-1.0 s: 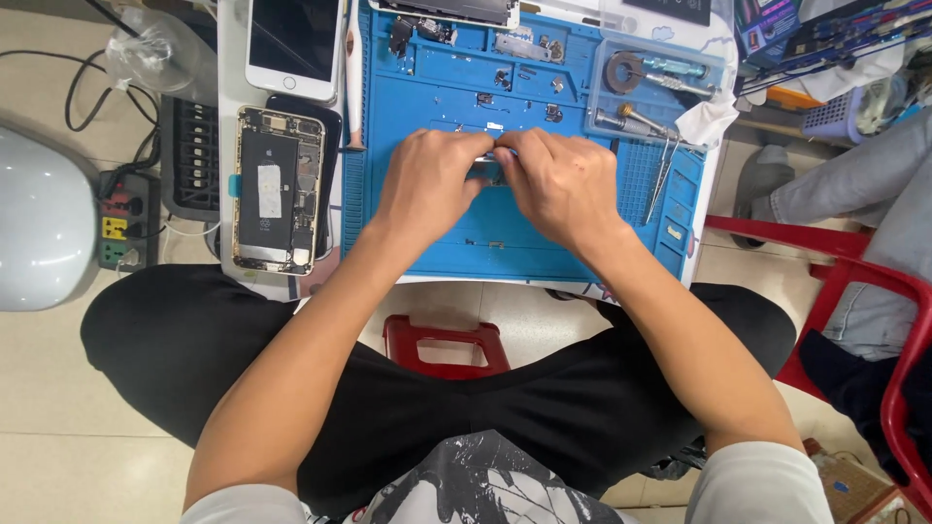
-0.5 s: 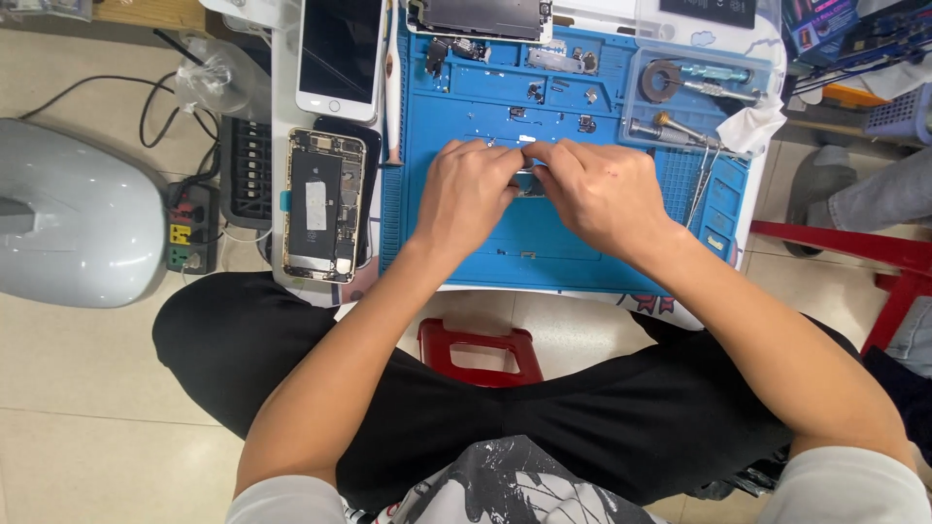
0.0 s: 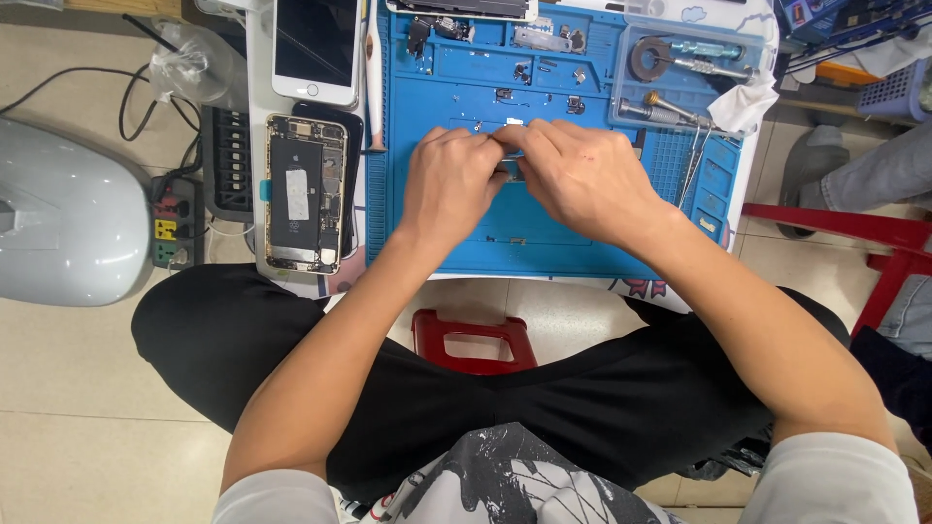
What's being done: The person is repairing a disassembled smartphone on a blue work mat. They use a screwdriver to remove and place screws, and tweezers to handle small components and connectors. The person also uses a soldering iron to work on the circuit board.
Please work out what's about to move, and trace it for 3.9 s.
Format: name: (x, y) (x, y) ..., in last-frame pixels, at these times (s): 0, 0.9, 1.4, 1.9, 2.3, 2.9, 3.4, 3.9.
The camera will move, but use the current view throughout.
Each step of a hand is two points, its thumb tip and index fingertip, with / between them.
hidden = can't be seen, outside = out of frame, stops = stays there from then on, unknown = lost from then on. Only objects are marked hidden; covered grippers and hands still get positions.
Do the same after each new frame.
left hand: (491, 170)/(493, 171) (497, 176)/(496, 168) (501, 180)/(499, 167) (504, 182)/(498, 164) (504, 178)/(499, 165) (498, 179)/(506, 154) stops
right hand: (525, 151)/(507, 138) (535, 153)/(523, 134) (539, 151)/(525, 134) (529, 155)/(526, 135) (537, 153)/(527, 139) (542, 168)/(541, 155) (544, 159)/(539, 150) (539, 155)/(537, 141)

